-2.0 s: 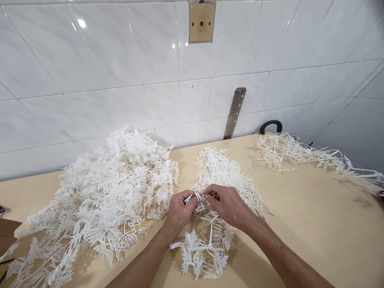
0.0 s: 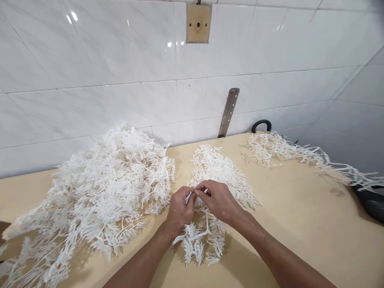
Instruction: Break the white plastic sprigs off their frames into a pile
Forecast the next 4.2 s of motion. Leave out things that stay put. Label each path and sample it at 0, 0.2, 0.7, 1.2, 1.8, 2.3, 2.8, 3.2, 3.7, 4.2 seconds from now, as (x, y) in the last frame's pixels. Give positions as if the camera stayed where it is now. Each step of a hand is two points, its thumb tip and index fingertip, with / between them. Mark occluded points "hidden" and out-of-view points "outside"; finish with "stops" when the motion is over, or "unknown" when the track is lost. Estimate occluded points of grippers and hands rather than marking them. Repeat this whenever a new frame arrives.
left hand: (194, 193)/(199, 194) (195, 193)/(199, 196) (193, 187)/(193, 194) (189, 188)/(191, 190) (192, 188)/(194, 192) (193, 187)/(195, 194) (193, 191)/(195, 197) (191, 187)/(193, 192) (193, 190)/(196, 193) (191, 184)/(193, 188)
right hand: (196, 192)/(194, 194) (200, 190)/(198, 196) (224, 166)/(223, 165) (194, 189)/(193, 194) (199, 188)/(196, 190) (198, 189)/(194, 191) (201, 190)/(201, 194) (213, 177)/(214, 178) (201, 190)/(197, 194) (212, 176)/(213, 178)

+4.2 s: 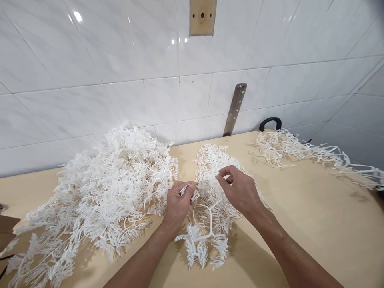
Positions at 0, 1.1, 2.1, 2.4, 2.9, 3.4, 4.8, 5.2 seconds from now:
white plastic branching frame with sprigs: (207, 227) (216, 229) (216, 232) (215, 230) (215, 240) (217, 245) stops
left hand: (195, 184)/(197, 189) (202, 191)/(200, 199) (201, 193)/(192, 202) (200, 189)/(194, 199) (201, 192)/(199, 199) (204, 193)/(199, 203) (204, 193)/(200, 199) (207, 193)/(202, 201)
right hand: (219, 177)/(219, 179) (208, 182)/(207, 188) (212, 185)/(210, 191) (216, 179)/(215, 179) (206, 192)/(205, 196) (209, 190)/(207, 194) (209, 191)/(207, 197) (210, 188)/(207, 193)

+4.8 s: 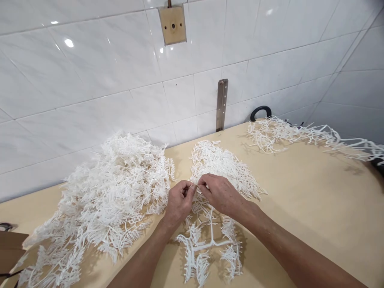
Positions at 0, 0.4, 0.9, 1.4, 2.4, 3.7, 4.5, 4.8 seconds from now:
white plastic branching frame with sprigs: (211, 236) (210, 234) (214, 227) (214, 229) (214, 230) (214, 228) (207, 227) (208, 229)
left hand: (196, 185)/(194, 193) (198, 185)/(195, 194) (194, 183)/(195, 186) (194, 184)/(196, 187) (194, 189)/(196, 193) (191, 183)/(192, 190) (188, 185)/(190, 191) (192, 184)/(192, 192)
right hand: (202, 183)/(201, 190) (203, 181)/(201, 186) (196, 182)/(199, 187) (201, 185)/(201, 190) (201, 187)/(201, 193) (195, 184)/(197, 190) (196, 189)/(195, 192) (198, 190)/(197, 190)

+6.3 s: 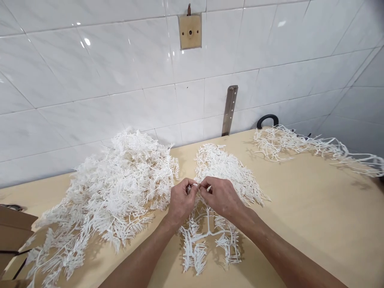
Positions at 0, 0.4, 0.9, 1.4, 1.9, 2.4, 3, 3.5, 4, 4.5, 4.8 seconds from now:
white plastic branching frame with sprigs: (209, 227) (210, 221) (213, 221) (209, 223) (207, 223) (202, 221) (214, 216) (220, 229) (223, 225) (218, 229) (214, 227)
left hand: (198, 186)/(200, 189) (199, 184)/(201, 188) (200, 180)/(199, 184) (196, 178)/(194, 185) (200, 180)/(197, 188) (193, 177)/(190, 185) (199, 180)/(199, 184) (198, 178)/(195, 187) (203, 184)/(199, 182) (198, 180)/(192, 176) (198, 178)/(194, 186)
right hand: (204, 188)/(202, 192) (211, 181)/(209, 181) (204, 179)/(205, 181) (202, 187)/(199, 188) (201, 186)/(200, 189) (196, 196)/(197, 203) (206, 180)/(204, 177) (201, 192)/(202, 198) (203, 184)/(204, 190) (196, 187)/(204, 195) (198, 184)/(202, 190)

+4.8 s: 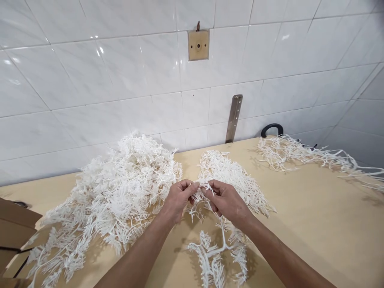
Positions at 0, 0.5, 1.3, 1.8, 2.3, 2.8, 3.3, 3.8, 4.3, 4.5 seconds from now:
left hand: (202, 184)/(198, 192) (201, 186)/(201, 187) (203, 190)/(204, 193) (202, 188)/(202, 194) (200, 190)/(200, 193) (202, 192)/(201, 194) stops
right hand: (202, 190)/(206, 197) (200, 204)/(202, 204) (208, 189)/(207, 193) (210, 187)/(209, 193) (209, 192)/(205, 192) (210, 190)/(205, 192) (211, 192)/(210, 198) (210, 186)/(207, 187) (209, 191)/(205, 193) (209, 190)/(205, 193)

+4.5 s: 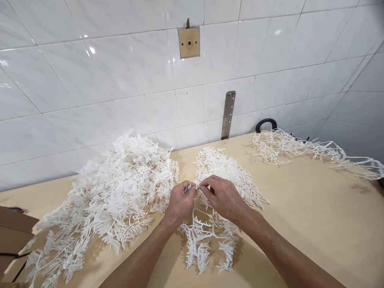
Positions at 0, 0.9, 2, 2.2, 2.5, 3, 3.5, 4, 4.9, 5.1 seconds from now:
left hand: (197, 188)/(198, 193) (199, 189)/(199, 194) (198, 192)/(199, 196) (197, 192)/(200, 195) (199, 190)/(202, 194) (203, 192)/(201, 198) (200, 189)/(200, 195) (205, 195)/(202, 188) (198, 184)/(193, 182) (196, 184)/(193, 186)
right hand: (204, 186)/(201, 190) (213, 181)/(208, 181) (213, 182)/(212, 187) (210, 186)/(205, 184) (204, 192)/(197, 190) (206, 190)/(204, 195) (205, 187)/(205, 190) (204, 188)/(205, 191) (197, 186)/(198, 190) (196, 186)/(197, 190)

